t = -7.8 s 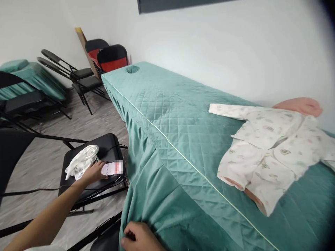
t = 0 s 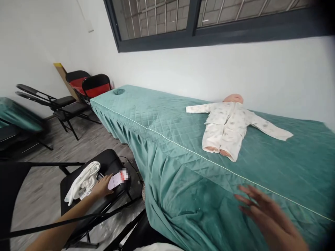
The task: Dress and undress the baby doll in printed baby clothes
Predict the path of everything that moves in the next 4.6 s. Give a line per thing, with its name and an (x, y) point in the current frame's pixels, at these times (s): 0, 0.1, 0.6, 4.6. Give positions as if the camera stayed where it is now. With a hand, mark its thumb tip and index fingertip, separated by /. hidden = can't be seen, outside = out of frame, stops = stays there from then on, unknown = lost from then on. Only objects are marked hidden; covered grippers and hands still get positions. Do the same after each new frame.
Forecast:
smartphone: (118, 179) (118, 178) (118, 178) (106, 193)
right hand: (252, 198)/(248, 184) (237, 201)/(235, 188) (221, 207)/(218, 195) unknown

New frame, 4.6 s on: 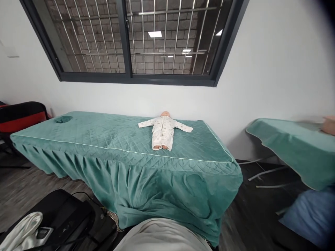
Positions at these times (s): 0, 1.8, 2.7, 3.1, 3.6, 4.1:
white baby garment with teal print: hidden (181, 147) (211, 144) stops

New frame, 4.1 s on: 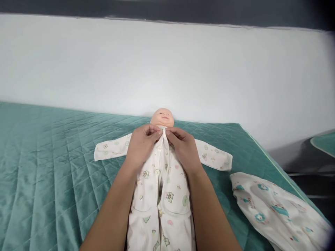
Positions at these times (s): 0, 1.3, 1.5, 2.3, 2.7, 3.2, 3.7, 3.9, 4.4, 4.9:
left hand: (163, 130)/(163, 133) (161, 145)/(164, 134) (161, 142)/(164, 135) (159, 151)/(158, 152) (161, 149)/(161, 151) (161, 149)/(160, 150) (161, 149)/(162, 150) (161, 150)/(162, 150) (161, 152)/(162, 150) (158, 152)/(159, 147)
right hand: (167, 131)/(164, 133) (166, 154)/(167, 146) (164, 149)/(165, 136) (165, 155)/(167, 155) (163, 151)/(166, 153) (167, 150)/(167, 153) (166, 151)/(164, 149) (163, 153)/(163, 150) (161, 157)/(163, 153) (160, 163)/(161, 154)

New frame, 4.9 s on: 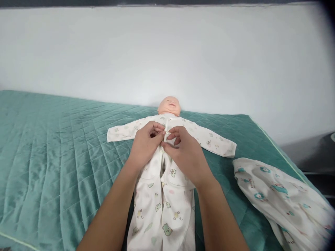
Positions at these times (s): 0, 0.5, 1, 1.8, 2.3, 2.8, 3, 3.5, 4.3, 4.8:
left hand: (165, 132)/(165, 129) (166, 132)/(167, 126) (170, 133)/(164, 124) (165, 146)/(161, 148) (163, 149)/(160, 151) (164, 145)/(161, 146) (166, 155)/(163, 150) (166, 149)/(164, 148) (171, 153)/(162, 149) (169, 152)/(163, 142)
right hand: (166, 142)/(168, 134) (164, 142)/(168, 132) (162, 143)/(168, 132) (167, 154)/(175, 156) (169, 150)/(175, 156) (168, 149)/(170, 148) (165, 150)/(169, 149) (164, 155)/(167, 149) (161, 157)/(165, 150) (160, 160)/(161, 146)

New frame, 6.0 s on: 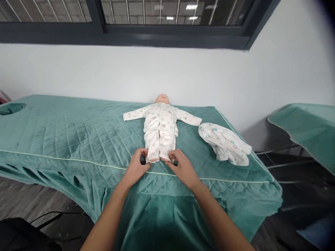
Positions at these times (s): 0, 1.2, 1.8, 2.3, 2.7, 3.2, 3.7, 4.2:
white printed button-up baby shirt: (161, 118) (161, 118) (164, 124) (164, 123) (164, 124) (164, 123) (163, 121) (163, 120)
left hand: (150, 161)/(149, 152) (147, 134)/(152, 130) (161, 102)/(164, 102) (161, 103)/(164, 102) (160, 103)/(165, 102) (161, 105)/(164, 104) (163, 107)/(165, 106) (163, 109)/(165, 106)
right hand: (167, 160)/(169, 157) (173, 128)/(172, 129) (166, 103)/(165, 104) (167, 105)/(165, 104) (166, 105)/(163, 104) (167, 108)/(167, 104) (166, 111)/(165, 108) (166, 111)/(163, 108)

